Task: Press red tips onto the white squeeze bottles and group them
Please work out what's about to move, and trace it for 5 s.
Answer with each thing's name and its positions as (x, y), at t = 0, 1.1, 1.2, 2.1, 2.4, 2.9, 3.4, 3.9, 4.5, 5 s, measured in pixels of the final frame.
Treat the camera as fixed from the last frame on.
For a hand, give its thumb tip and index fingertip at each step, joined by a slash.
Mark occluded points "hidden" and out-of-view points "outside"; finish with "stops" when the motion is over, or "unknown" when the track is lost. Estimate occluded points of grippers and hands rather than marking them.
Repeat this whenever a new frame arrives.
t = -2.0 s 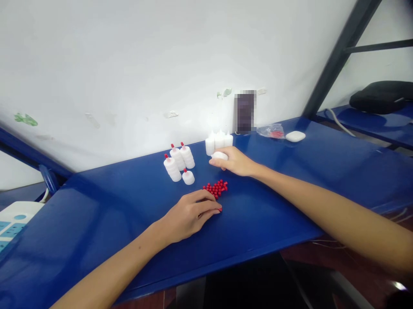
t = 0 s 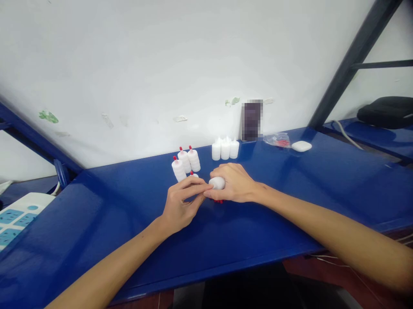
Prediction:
white nozzle cap: (217, 183) (188, 170) (191, 172) (192, 176) stops
white nozzle cap: hidden (225, 165) (225, 166) (215, 176) (216, 183) (216, 186) (215, 188) (219, 189) (215, 185) (189, 169)
small red tip: hidden hidden hidden hidden (203, 186) (206, 187) (209, 189) (212, 190) (206, 186) (182, 165)
left hand: (207, 193)/(216, 189) (186, 171)/(188, 166) (188, 173)/(192, 168) (202, 186)/(206, 181) (203, 190)/(207, 182) (204, 193)/(209, 190) (202, 193)/(209, 192) (210, 196)/(214, 193) (208, 189)/(211, 187) (186, 169)/(186, 161)
right hand: (203, 194)/(220, 190) (215, 161)/(227, 173) (214, 161)/(227, 174) (206, 175)/(215, 182) (205, 188)/(218, 186) (201, 194)/(219, 189) (201, 194)/(216, 193) (204, 194)/(218, 194) (203, 191)/(217, 188) (211, 166)/(222, 170)

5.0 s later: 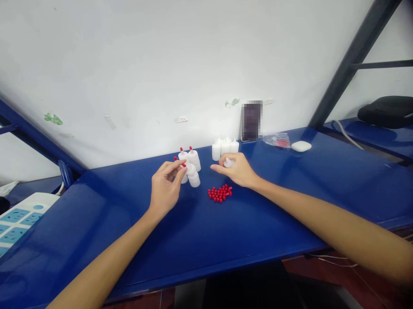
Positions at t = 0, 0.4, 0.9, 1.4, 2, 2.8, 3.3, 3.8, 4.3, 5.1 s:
white nozzle cap: (228, 162) (229, 168) (226, 168) (226, 168) (223, 171) (218, 189) (216, 186) (190, 166) (193, 171) (189, 163)
small red tip: hidden hidden hidden hidden hidden hidden (205, 187) (197, 176) (190, 167) (187, 156)
left hand: (187, 169)/(187, 161) (192, 172)/(191, 162) (197, 182)/(202, 175) (199, 183)/(203, 176) (198, 181)/(201, 176) (206, 196)/(215, 194) (206, 189)/(208, 187) (188, 161)/(190, 156) (190, 162)/(193, 159) (208, 185)/(199, 196)
right hand: (212, 166)/(223, 170) (223, 156)/(222, 169) (220, 156)/(217, 166) (222, 156)/(219, 169) (213, 169)/(212, 175) (201, 196)/(221, 194) (204, 192)/(219, 189) (215, 162)/(227, 172) (213, 166)/(224, 175) (214, 166)/(223, 175)

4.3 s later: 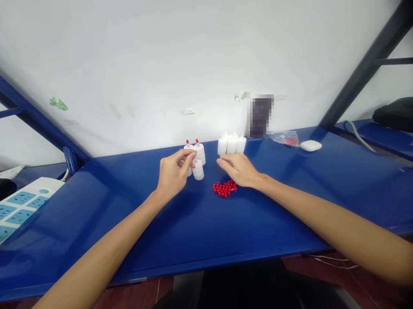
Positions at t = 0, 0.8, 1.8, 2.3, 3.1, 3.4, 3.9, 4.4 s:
white nozzle cap: (197, 164) (193, 155) stops
small red tip: (194, 160) (191, 148) stops
left hand: (195, 155)/(197, 152) (213, 179)/(203, 189) (206, 171)/(203, 185) (196, 168)/(199, 179) (213, 194)/(216, 186) (217, 196)/(214, 189) (215, 197)/(212, 191) (223, 201)/(212, 193)
right hand: (217, 160)/(228, 170) (218, 161)/(228, 170) (216, 167)/(221, 172) (216, 168)/(220, 172) (217, 167)/(220, 172) (218, 168)/(224, 173) (215, 168)/(220, 172) (217, 163)/(222, 168)

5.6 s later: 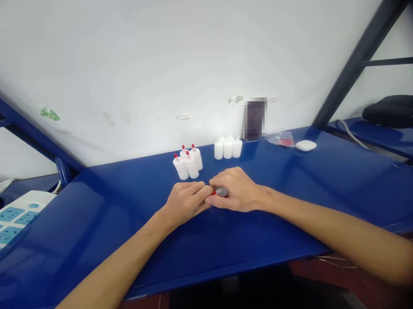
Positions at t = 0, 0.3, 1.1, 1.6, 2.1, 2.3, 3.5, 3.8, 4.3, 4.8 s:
white nozzle cap: (221, 191) (222, 192) (214, 171) (216, 176) stops
small red tip: (214, 193) (212, 182) (209, 163) (216, 170) (216, 170) (216, 170) hidden hidden hidden hidden
small red tip: hidden hidden hidden hidden hidden (215, 195) (220, 157) (216, 164) stops
left hand: (215, 200)/(207, 198) (214, 197)/(207, 197) (209, 190)/(200, 197) (209, 189)/(201, 195) (217, 201)/(209, 201) (215, 197)/(207, 198) (210, 190)/(210, 188) (208, 189)/(211, 188) (208, 188)/(213, 185) (213, 193)/(217, 188)
right hand: (206, 199)/(223, 196) (208, 197)/(225, 197) (213, 176)/(211, 166) (216, 171)/(217, 160) (206, 206)/(227, 204) (209, 198)/(225, 201) (217, 159)/(212, 164) (213, 169)/(209, 163) (215, 176)/(222, 178) (214, 192)/(214, 193)

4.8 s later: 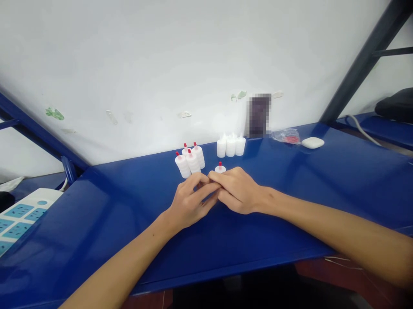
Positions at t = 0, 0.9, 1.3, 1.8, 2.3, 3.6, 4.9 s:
white nozzle cap: (220, 174) (220, 174) (220, 174) (220, 176) (208, 171) stops
white nozzle cap: (220, 170) (220, 170) (220, 170) (220, 172) (207, 167) stops
white nozzle cap: hidden (228, 156) (219, 165) (220, 166) (206, 163) stops
white nozzle cap: hidden hidden hidden hidden hidden (230, 159) (221, 179)
small red tip: hidden (235, 148) (220, 158) (220, 160) (205, 157) stops
small red tip: hidden hidden hidden hidden hidden (216, 194) (215, 183)
right hand: (217, 190)/(218, 191) (228, 149)/(220, 153) (215, 162)/(216, 165) (221, 169)/(223, 166) (220, 171)/(215, 170) (223, 164)/(231, 164) (220, 185)/(218, 182)

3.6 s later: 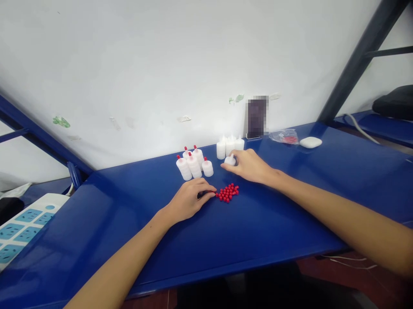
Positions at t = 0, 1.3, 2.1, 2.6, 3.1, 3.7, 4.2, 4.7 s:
white nozzle cap: (230, 160) (221, 180) (227, 177) (221, 156) (206, 156) (207, 160) stops
small red tip: (217, 195) (215, 184) (222, 159) (225, 148) (203, 150) (205, 154) stops
left hand: (214, 194)/(218, 192) (213, 188)/(216, 183) (215, 190)/(215, 174) (215, 191)/(218, 189) (214, 193)/(218, 190) (214, 192)/(217, 189) (207, 187)/(212, 185) (208, 190)/(199, 200)
right hand: (223, 165)/(231, 165) (221, 186)/(218, 183) (218, 180)/(224, 186) (220, 160)/(217, 157) (205, 163)/(204, 154) (206, 166)/(206, 158) (209, 173)/(214, 169) (204, 193)/(216, 196)

